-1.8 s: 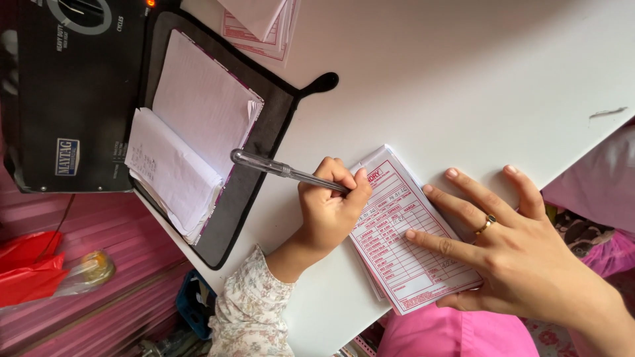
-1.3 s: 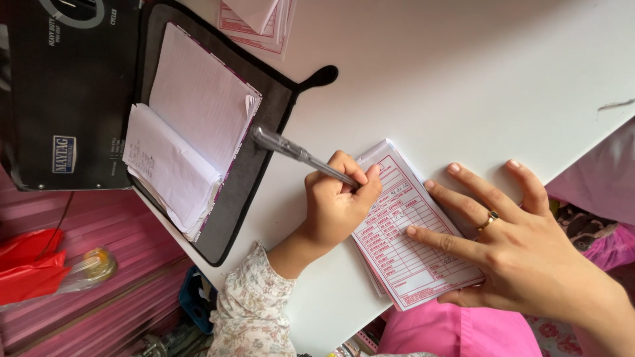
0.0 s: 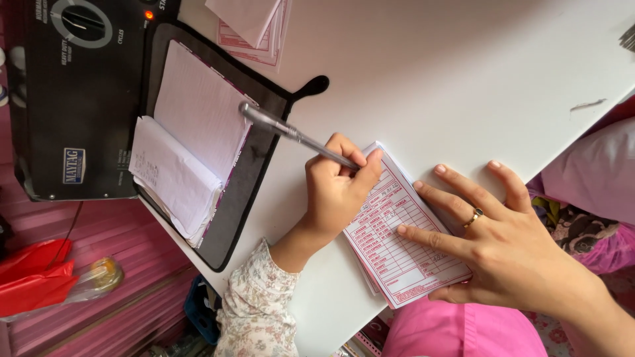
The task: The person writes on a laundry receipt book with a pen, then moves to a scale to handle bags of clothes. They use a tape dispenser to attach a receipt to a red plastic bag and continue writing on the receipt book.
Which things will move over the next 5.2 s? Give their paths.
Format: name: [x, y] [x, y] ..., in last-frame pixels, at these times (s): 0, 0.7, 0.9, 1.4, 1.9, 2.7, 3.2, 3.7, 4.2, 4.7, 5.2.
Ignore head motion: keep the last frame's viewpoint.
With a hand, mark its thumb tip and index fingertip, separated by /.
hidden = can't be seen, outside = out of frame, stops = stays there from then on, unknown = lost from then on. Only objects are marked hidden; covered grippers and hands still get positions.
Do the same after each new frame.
grey ballpoint pen: [300, 137] [302, 146] [307, 139] [156, 132] [157, 157] [157, 157] [157, 157] [157, 157] hidden hidden hidden
laundry receipt book: [400, 228] [402, 228] [399, 227] [340, 270] [318, 304] [329, 276] [311, 288] [209, 140] [101, 187] hidden hidden
pink and white cover sheet: hidden hidden hidden hidden hidden hidden hidden [246, 112] [206, 96] [206, 96] hidden
yellow receipt slip: hidden hidden hidden hidden hidden [358, 268] [336, 272] outside [376, 143] outside hidden
pale blue receipt slip: hidden hidden hidden hidden hidden hidden hidden [148, 354] [248, 236] outside outside
left hand: [376, 155]/[355, 171] [386, 155]/[362, 174] [374, 154]/[357, 172] [244, 166]/[215, 156] [351, 313]/[350, 317] [376, 323]/[362, 307] [346, 316]/[340, 324] outside [293, 272]/[245, 213] outside unknown
right hand: [429, 298]/[399, 230] [429, 298]/[402, 230] [431, 296]/[401, 230] [383, 313]/[363, 262] outside/[363, 290] [324, 208]/[314, 204] [343, 244]/[313, 225] [168, 101]/[188, 65] [360, 182]/[368, 135] outside unknown

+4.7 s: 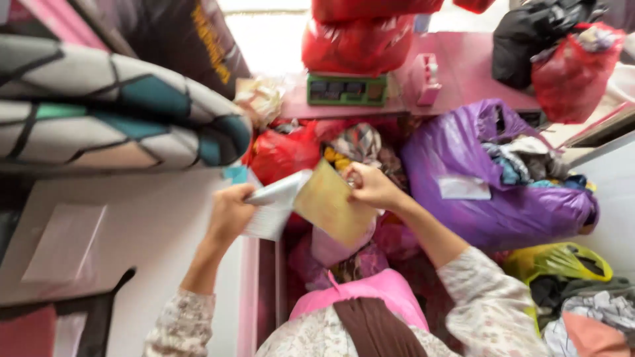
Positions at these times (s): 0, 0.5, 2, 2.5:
yellow receipt slip: [335, 203] outside outside hidden
pale blue receipt slip: [275, 203] [323, 144] [341, 193] [357, 187]
left hand: [255, 197]/[250, 196] [312, 140]/[308, 151] [336, 192]/[333, 202] [353, 188]/[350, 192]
right hand: [353, 195]/[347, 180] outside [470, 38]/[468, 34] [494, 26]/[508, 2]

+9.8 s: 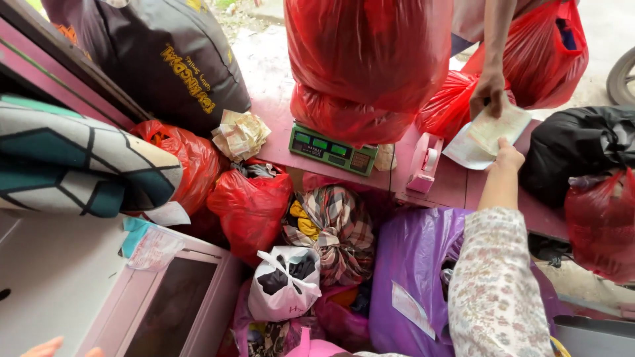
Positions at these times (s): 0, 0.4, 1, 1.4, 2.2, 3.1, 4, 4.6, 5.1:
yellow receipt slip: [498, 126] [341, 224] [232, 271] [73, 311] [74, 317] [30, 348] [5, 289] stops
pale blue receipt slip: [470, 151] [343, 261] [254, 310] outside outside [100, 330] [88, 331] [82, 333] [83, 332]
left hand: [123, 328]/[102, 332] [268, 278]/[270, 276] [216, 281]/[213, 279] [58, 331]/[56, 329] [61, 334]/[55, 325] outside/[4, 354] outside outside outside
right hand: [501, 132]/[501, 139] [355, 235]/[361, 235] [249, 279]/[246, 280] [94, 319]/[95, 317] [99, 326]/[99, 323] [107, 323]/[109, 309] [94, 330]/[96, 313] [92, 328]/[87, 316] [95, 329]/[86, 318]

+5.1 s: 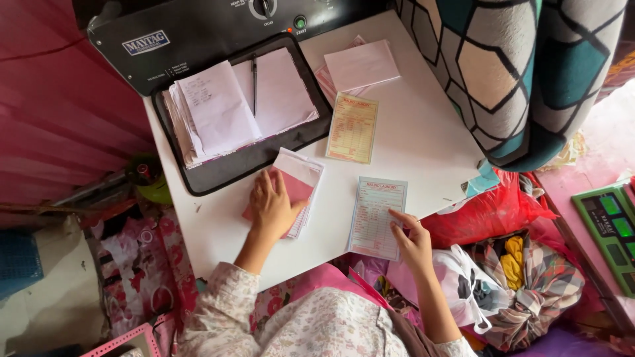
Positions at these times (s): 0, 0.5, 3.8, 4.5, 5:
pink and white cover sheet: [286, 191] [274, 191] [274, 191] [274, 191] [259, 182]
pale blue receipt slip: [378, 217] [374, 217] hidden [463, 259] [383, 224]
left hand: [308, 200]/[277, 173] [332, 176]/[312, 152] unknown
right hand: [391, 225]/[390, 210] [387, 221]/[385, 208] outside [458, 243]/[461, 231] [387, 216]/[396, 204]

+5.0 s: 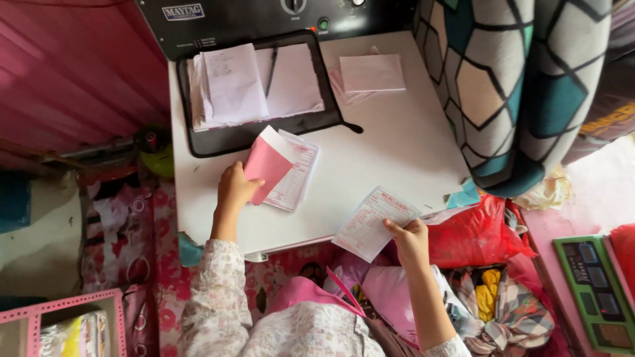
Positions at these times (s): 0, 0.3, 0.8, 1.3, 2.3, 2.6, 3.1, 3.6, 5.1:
pink and white cover sheet: [268, 165] [209, 146] [242, 148] [277, 169] hidden hidden hidden [302, 194] hidden
pale blue receipt slip: [376, 224] [359, 205] [356, 202] [354, 205] [401, 202] [413, 201] [412, 210] [433, 210] hidden
red plastic bag of clothes: hidden hidden hidden hidden outside outside outside outside [503, 303]
left hand: [261, 181]/[244, 170] [214, 166]/[195, 159] [235, 165]/[225, 155] [265, 182]/[243, 161] unknown
right hand: [381, 216]/[392, 208] [372, 201]/[378, 194] [372, 200]/[376, 188] [370, 202]/[374, 192] outside outside outside outside unknown

